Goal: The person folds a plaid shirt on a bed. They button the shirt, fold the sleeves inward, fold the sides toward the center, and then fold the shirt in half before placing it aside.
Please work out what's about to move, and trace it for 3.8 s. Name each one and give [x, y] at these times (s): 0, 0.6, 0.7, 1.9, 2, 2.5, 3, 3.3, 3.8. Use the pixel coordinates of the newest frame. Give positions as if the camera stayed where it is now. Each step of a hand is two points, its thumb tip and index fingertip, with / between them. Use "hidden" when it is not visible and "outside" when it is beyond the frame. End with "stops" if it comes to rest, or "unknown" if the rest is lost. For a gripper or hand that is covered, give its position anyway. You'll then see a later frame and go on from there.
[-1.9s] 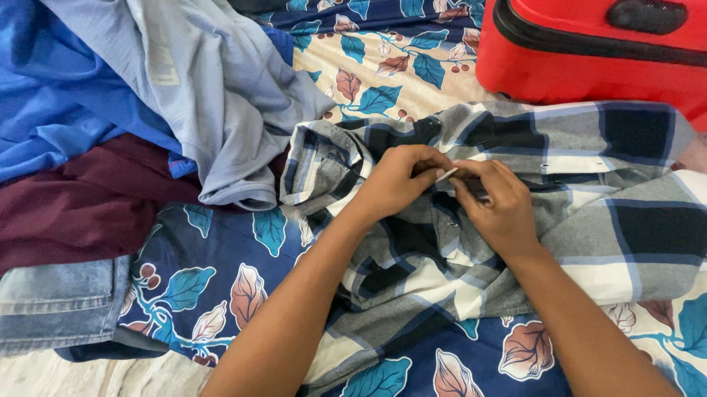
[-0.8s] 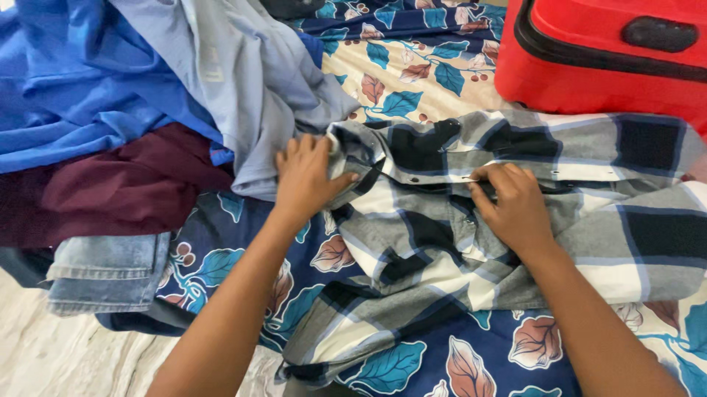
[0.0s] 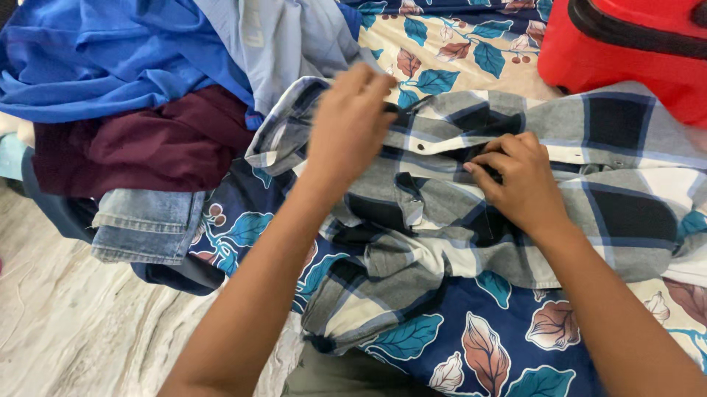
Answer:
black, white and grey plaid shirt: [464, 193] [476, 183] [470, 181] [466, 182] [467, 180] [466, 183] stops
left hand: [387, 122]/[391, 92] [474, 150]/[476, 141] [476, 148]/[478, 139] [461, 143]/[476, 140] [461, 149]/[474, 142] [469, 155]/[475, 147] [476, 158]/[478, 148] [461, 170]/[469, 155] [511, 162]/[524, 136]
right hand: [472, 172]/[479, 164] [476, 175]/[481, 165] [478, 170]/[482, 161] [479, 160]/[485, 153] [480, 158]/[486, 143] [482, 160]/[487, 150] [487, 156]/[492, 147] [531, 146]/[533, 122] [526, 179]/[531, 162]

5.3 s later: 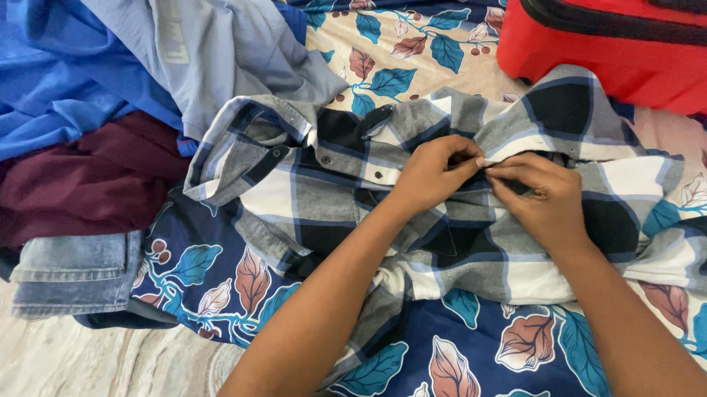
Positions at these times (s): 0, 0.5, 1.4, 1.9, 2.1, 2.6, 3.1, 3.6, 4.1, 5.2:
left hand: [483, 163]/[478, 157] [473, 171]/[482, 161] [481, 174]/[487, 160] [493, 187]/[488, 162] [488, 195]/[486, 171] [539, 162]/[557, 127] [537, 178]/[533, 170] [529, 188]/[533, 175] [532, 188]/[525, 173] [539, 180]/[538, 172]
right hand: [492, 184]/[491, 170] [492, 180]/[495, 156] [496, 178]/[501, 167] [501, 177]/[504, 161] [525, 175]/[529, 140] [540, 201]/[553, 179] [544, 214]/[556, 203] [544, 210]/[547, 193] [546, 200]/[550, 193] [550, 199]/[555, 188]

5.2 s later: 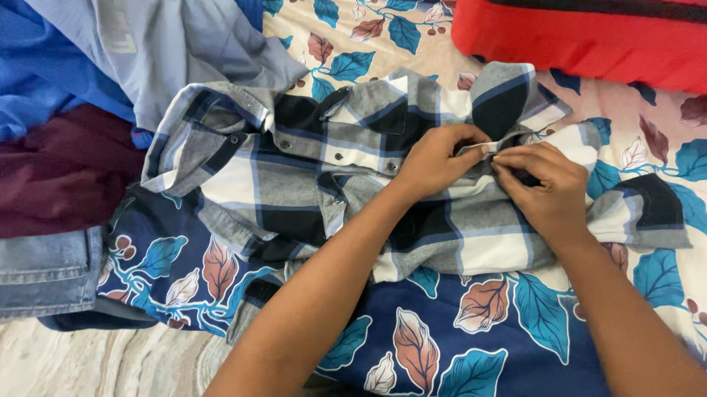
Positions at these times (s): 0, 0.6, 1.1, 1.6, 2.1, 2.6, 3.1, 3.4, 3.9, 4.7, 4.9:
black, white and grey plaid shirt: [378, 185] [379, 188] [378, 187] [378, 187] [372, 190] [354, 206] [349, 203] [351, 201] [349, 200] stops
left hand: [488, 153]/[488, 146] [472, 151]/[491, 147] [486, 162]/[489, 154] [490, 161]/[491, 152] [467, 190]/[456, 164] [454, 187]/[437, 164] [472, 169]/[483, 151] [486, 154]/[484, 147] [480, 164]/[478, 154] [488, 170]/[487, 161] [484, 167]/[486, 162]
right hand: [497, 170]/[500, 159] [498, 166]/[502, 156] [501, 166]/[500, 149] [503, 166]/[507, 155] [531, 155]/[533, 131] [527, 211]/[532, 197] [520, 216]/[518, 204] [505, 199]/[501, 182] [501, 189]/[500, 177] [492, 183]/[495, 174] [493, 182]/[496, 173]

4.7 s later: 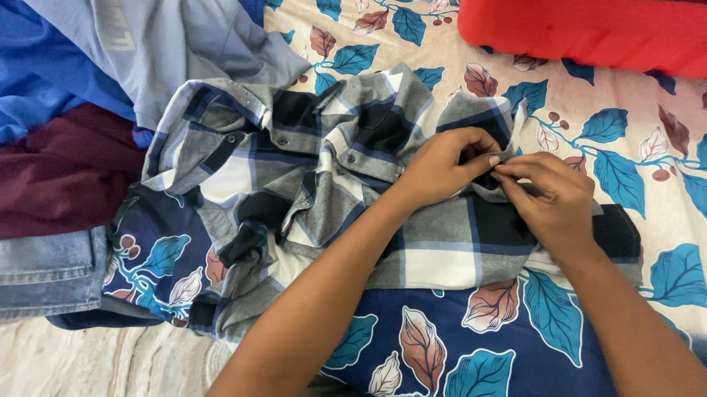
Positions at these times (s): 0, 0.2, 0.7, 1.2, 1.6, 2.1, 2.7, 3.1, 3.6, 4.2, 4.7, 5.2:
black, white and grey plaid shirt: [351, 198] [350, 196] [350, 196] [350, 195] [349, 194] [348, 194] [502, 221] [478, 218] [472, 232] [465, 219] [467, 220] [465, 211]
left hand: [496, 162]/[495, 153] [492, 160]/[494, 155] [488, 168]/[497, 163] [489, 177]/[496, 167] [491, 177]/[494, 167] [493, 163]/[496, 148] [311, 113]/[304, 94] [377, 120]/[370, 102] [397, 137]/[373, 121] [384, 127]/[384, 75] [405, 123]/[395, 71] [363, 114]/[360, 95]
right hand: [500, 176]/[503, 167] [501, 176]/[504, 165] [505, 175]/[510, 150] [509, 175]/[509, 165] [513, 172]/[512, 165] [519, 168]/[519, 159] [636, 196]/[639, 190] [535, 119]/[550, 109] [450, 127]/[487, 110] [448, 116]/[460, 146] [429, 86]/[429, 82] [503, 119]/[497, 114]

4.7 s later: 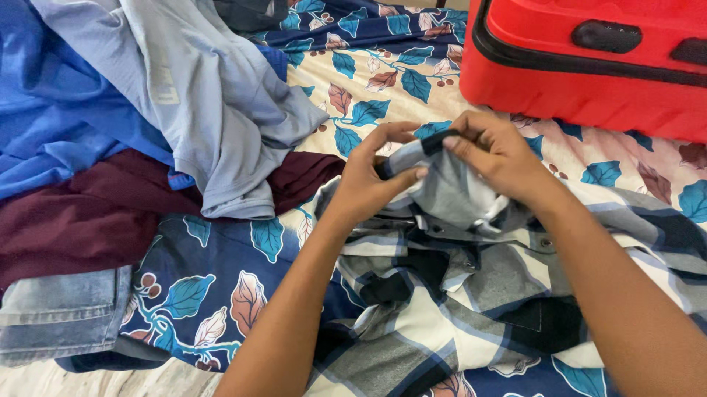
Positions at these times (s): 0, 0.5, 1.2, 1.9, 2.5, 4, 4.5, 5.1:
black, white and grey plaid shirt: [481, 270] [476, 260] [464, 237] [441, 237] [455, 231] [466, 240] [494, 248] [474, 222]
left hand: [421, 178]/[412, 132] [381, 167]/[379, 151] [376, 166]/[366, 156] [420, 190]/[388, 115] [391, 148]/[415, 95] [441, 194]/[416, 136] [406, 172]/[416, 143] [439, 195]/[430, 149]
right hand: [443, 147]/[443, 142] [508, 176]/[501, 170] [571, 112]/[584, 87] [463, 125]/[449, 101] [493, 197]/[506, 158] [492, 176]/[497, 156] [638, 217]/[633, 206] [493, 213]/[496, 166]

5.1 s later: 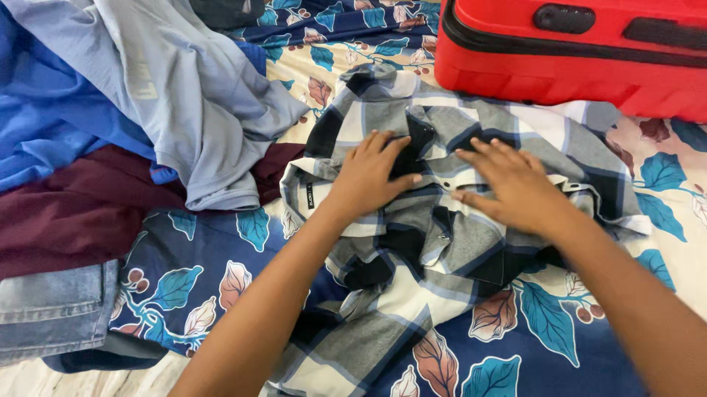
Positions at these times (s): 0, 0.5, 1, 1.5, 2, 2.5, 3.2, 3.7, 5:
black, white and grey plaid shirt: [447, 204] [446, 205] [443, 204] [448, 205] [460, 225] [461, 220] [471, 209] [473, 207] [457, 200]
left hand: [413, 179]/[404, 136] [396, 196]/[397, 156] [453, 257]/[449, 229] [462, 289]/[457, 267] [506, 239]/[502, 227] [493, 212]/[493, 184] [484, 207]/[487, 182] [486, 202]/[490, 178] [525, 224]/[515, 220]
right hand: [464, 194]/[466, 151] [527, 230]/[537, 189] [590, 280]/[633, 243] [656, 252]/[654, 244] [649, 185]/[647, 191] [603, 152]/[606, 157] [644, 141]/[663, 135] [566, 276]/[577, 236] [666, 211]/[683, 214]

